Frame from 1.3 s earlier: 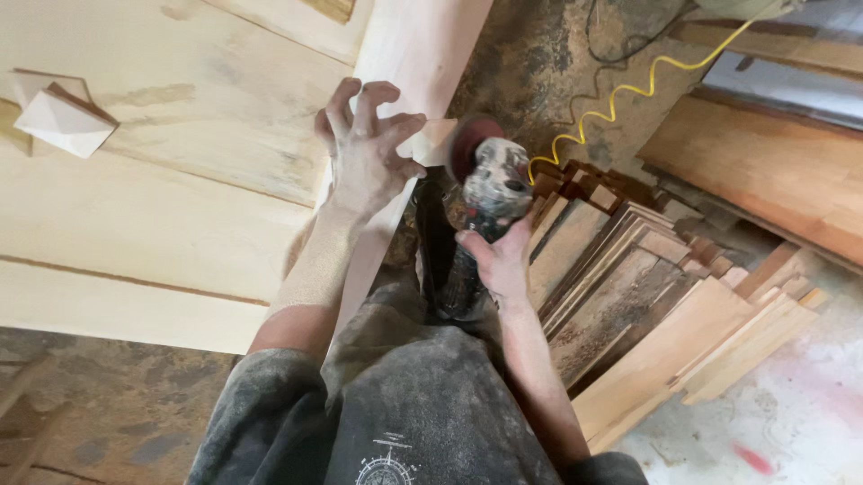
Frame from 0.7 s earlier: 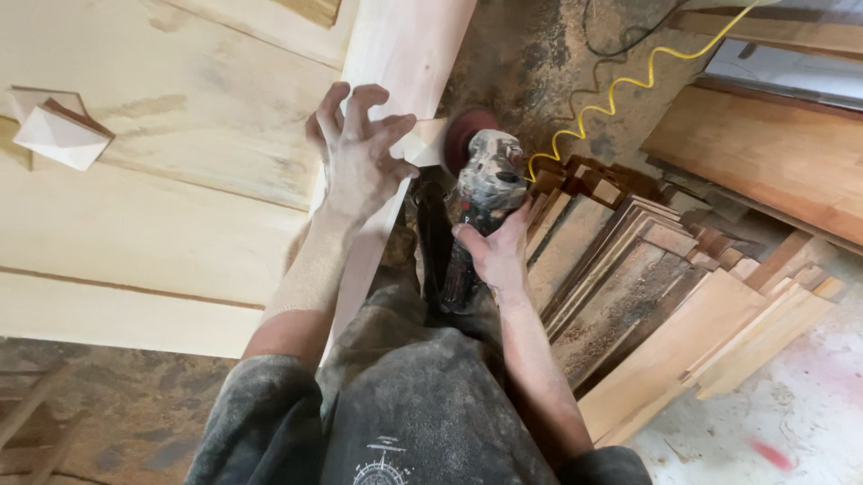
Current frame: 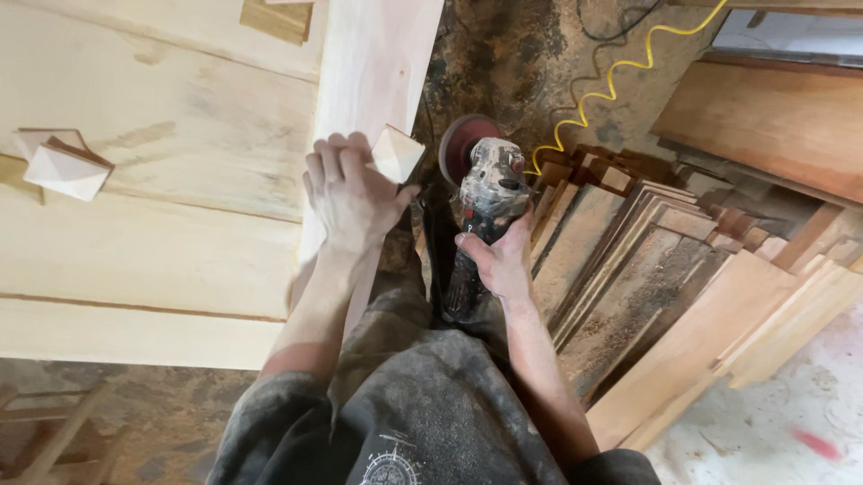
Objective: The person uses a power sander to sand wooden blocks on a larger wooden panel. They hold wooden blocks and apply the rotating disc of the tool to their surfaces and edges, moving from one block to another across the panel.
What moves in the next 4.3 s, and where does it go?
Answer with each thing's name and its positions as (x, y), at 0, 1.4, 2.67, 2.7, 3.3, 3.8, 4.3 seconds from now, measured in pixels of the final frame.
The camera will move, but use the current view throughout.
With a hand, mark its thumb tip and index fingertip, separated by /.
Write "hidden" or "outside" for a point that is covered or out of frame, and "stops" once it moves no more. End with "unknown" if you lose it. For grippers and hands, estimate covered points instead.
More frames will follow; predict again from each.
angle grinder with sanding disc: (485, 205) (465, 220) (481, 214) (480, 214) (477, 218) (487, 216) (517, 245)
pale wooden pyramid block: (396, 154) (384, 174) (412, 172) (411, 173) (408, 171) (411, 171) (273, 215)
left hand: (409, 190)/(361, 145) (396, 195)/(387, 164) (404, 190)/(402, 142) (403, 192)/(402, 143) (401, 188)/(402, 145) (400, 190)/(398, 146) (346, 214)/(297, 167)
right hand: (464, 236)/(507, 188) (444, 252)/(489, 200) (460, 249)/(507, 193) (459, 249)/(506, 192) (455, 250)/(497, 198) (461, 242)/(507, 197) (494, 276)/(507, 239)

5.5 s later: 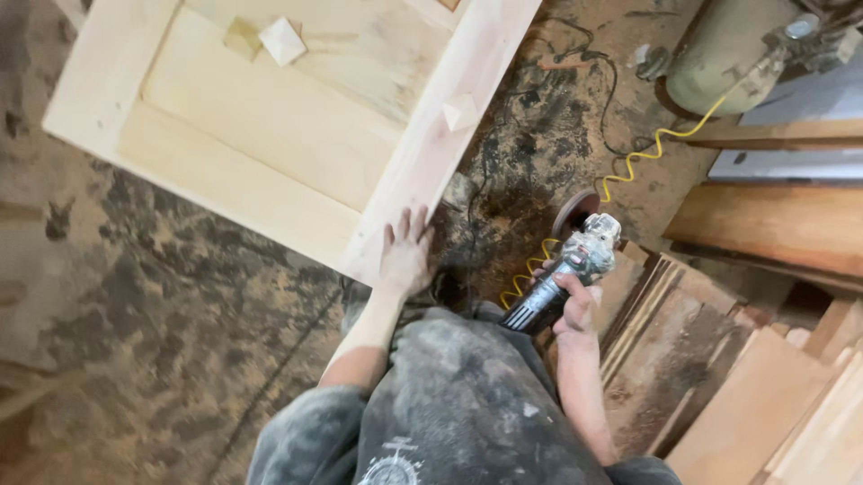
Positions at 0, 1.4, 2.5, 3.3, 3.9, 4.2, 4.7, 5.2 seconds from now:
angle grinder with sanding disc: (572, 267) (516, 238) (514, 229) (500, 224) (520, 252) (501, 246) (500, 237) (497, 240)
pale wooden pyramid block: (460, 113) (516, 117) (511, 117) (509, 114) (515, 104) (527, 111) (533, 121) (528, 123)
left hand: (429, 265)/(428, 226) (461, 190)/(478, 149) (459, 182)/(470, 159) (462, 179)/(473, 154) (462, 171)/(476, 142) (472, 174)/(482, 148) stops
right hand: (558, 277)/(554, 263) (491, 249)/(516, 227) (490, 240)/(551, 223) (474, 241)/(535, 215) (514, 258)/(508, 240) (505, 253)/(493, 235) (503, 240)/(493, 223) (498, 242)/(487, 226)

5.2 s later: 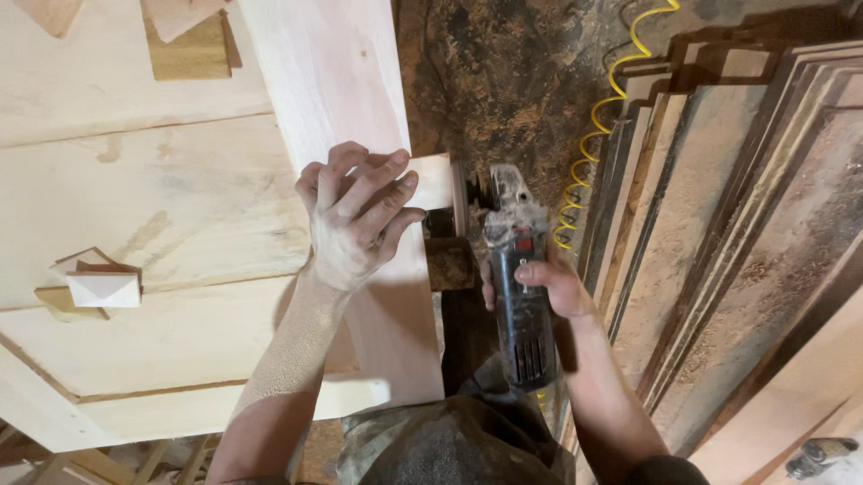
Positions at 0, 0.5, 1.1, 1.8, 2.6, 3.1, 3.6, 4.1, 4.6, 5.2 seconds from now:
angle grinder with sanding disc: (516, 263) (519, 251) (558, 249) (532, 239) (527, 248) (560, 254) (538, 265) (521, 255) (524, 246) (522, 235)
left hand: (425, 220)/(412, 179) (422, 216)/(411, 180) (378, 197)/(406, 171) (419, 222)/(406, 183) (414, 216)/(398, 174) (394, 226)/(395, 148) (424, 215)/(411, 171) (423, 218)/(416, 175) stops
right hand: (517, 276)/(494, 242) (524, 264)/(498, 238) (553, 265)/(536, 222) (514, 278)/(557, 183) (507, 284)/(554, 207) (542, 288)/(580, 217) (548, 278)/(513, 248) (525, 266)/(501, 242) (529, 260)/(499, 238) (524, 250)/(499, 231)

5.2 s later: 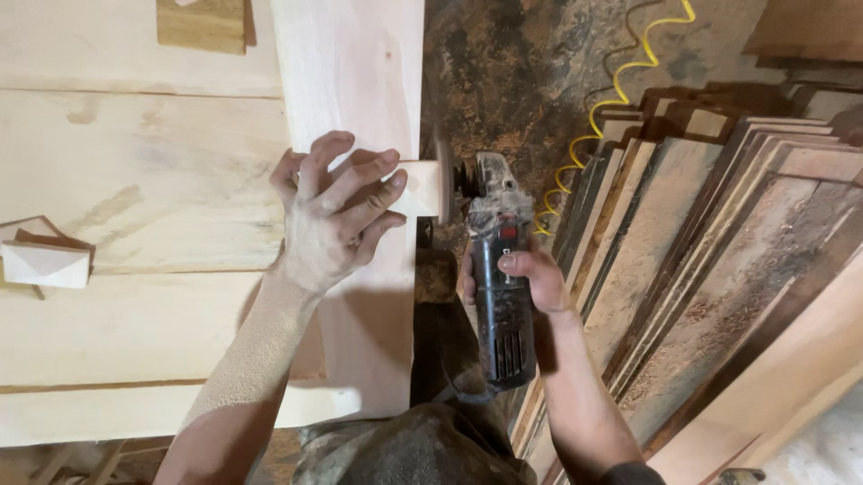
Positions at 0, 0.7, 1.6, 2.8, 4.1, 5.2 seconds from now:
angle grinder with sanding disc: (499, 252) (519, 258) (505, 260) (507, 266) (502, 278) (521, 279)
left hand: (403, 225)/(401, 183) (404, 213)/(373, 174) (404, 228)/(402, 194) (404, 223)/(400, 186) (402, 228)/(401, 190) (368, 224)/(398, 215)
right hand: (500, 266)/(476, 246) (525, 268)/(502, 243) (510, 272)/(485, 248) (511, 284)/(488, 256) (509, 292)/(483, 265) (524, 287)/(497, 273)

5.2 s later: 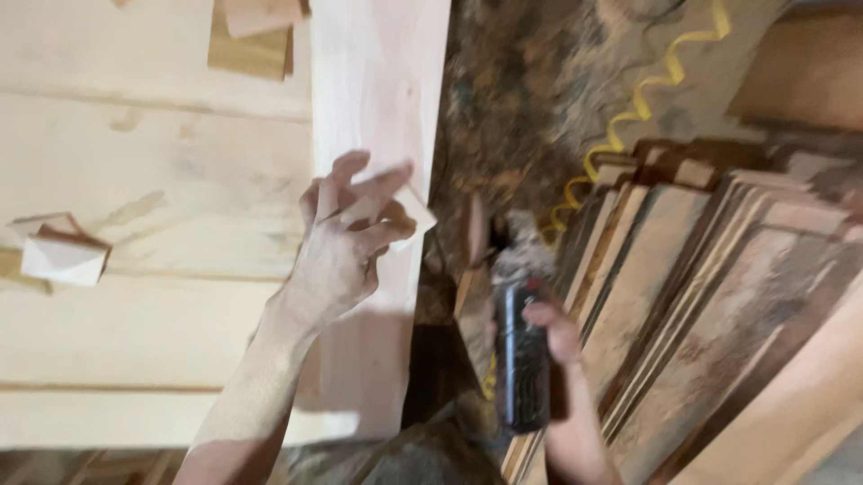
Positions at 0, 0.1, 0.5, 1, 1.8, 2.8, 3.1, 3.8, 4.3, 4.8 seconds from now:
angle grinder with sanding disc: (522, 303) (524, 299) (506, 308) (499, 299) (549, 318) (573, 345) (564, 357) (513, 315) (490, 302) (491, 302)
pale wooden pyramid block: (409, 216) (406, 217) (406, 223) (416, 224) (222, 245) (143, 269) stops
yellow-brown wooden pyramid block: (248, 51) (248, 51) (248, 51) (248, 51) (248, 51) (315, 201) (363, 251) (395, 249) (394, 244) (387, 244)
left hand: (374, 245)/(405, 237) (388, 227)/(411, 205) (406, 257)/(402, 212) (411, 257)/(414, 215) (251, 257)/(206, 241) (332, 174)/(339, 194) (373, 237)/(347, 234) (415, 274)/(400, 217) (416, 268)/(397, 217) (411, 268)/(390, 224)
right hand: (525, 312)/(497, 296) (538, 310)/(500, 298) (519, 321)/(483, 290) (512, 310)/(472, 298) (564, 326)/(526, 300) (591, 373)/(555, 333) (592, 388)/(540, 318) (488, 347)/(508, 294) (473, 336)/(534, 262) (471, 330)/(527, 260)

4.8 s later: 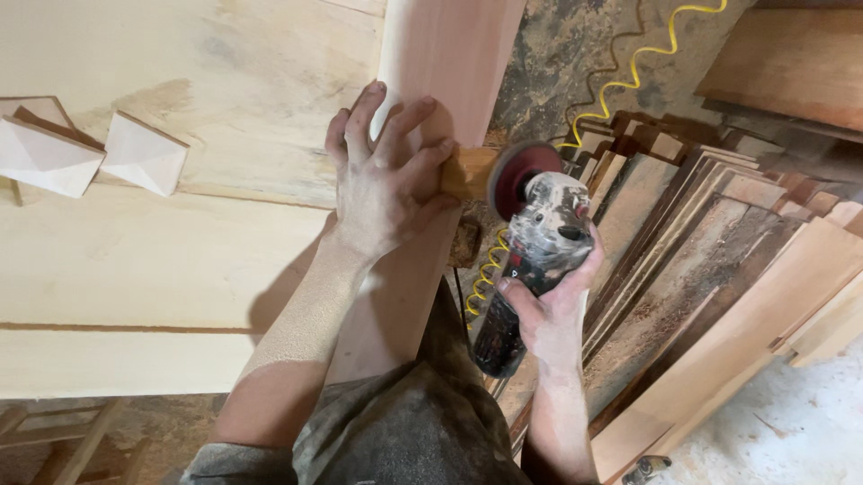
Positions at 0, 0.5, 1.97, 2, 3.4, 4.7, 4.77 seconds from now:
left hand: (454, 209)/(448, 155) (455, 211)/(451, 154) (450, 213)/(453, 152) (449, 214)/(454, 153) (454, 208)/(459, 154) (435, 209)/(442, 156) (437, 210)/(442, 157)

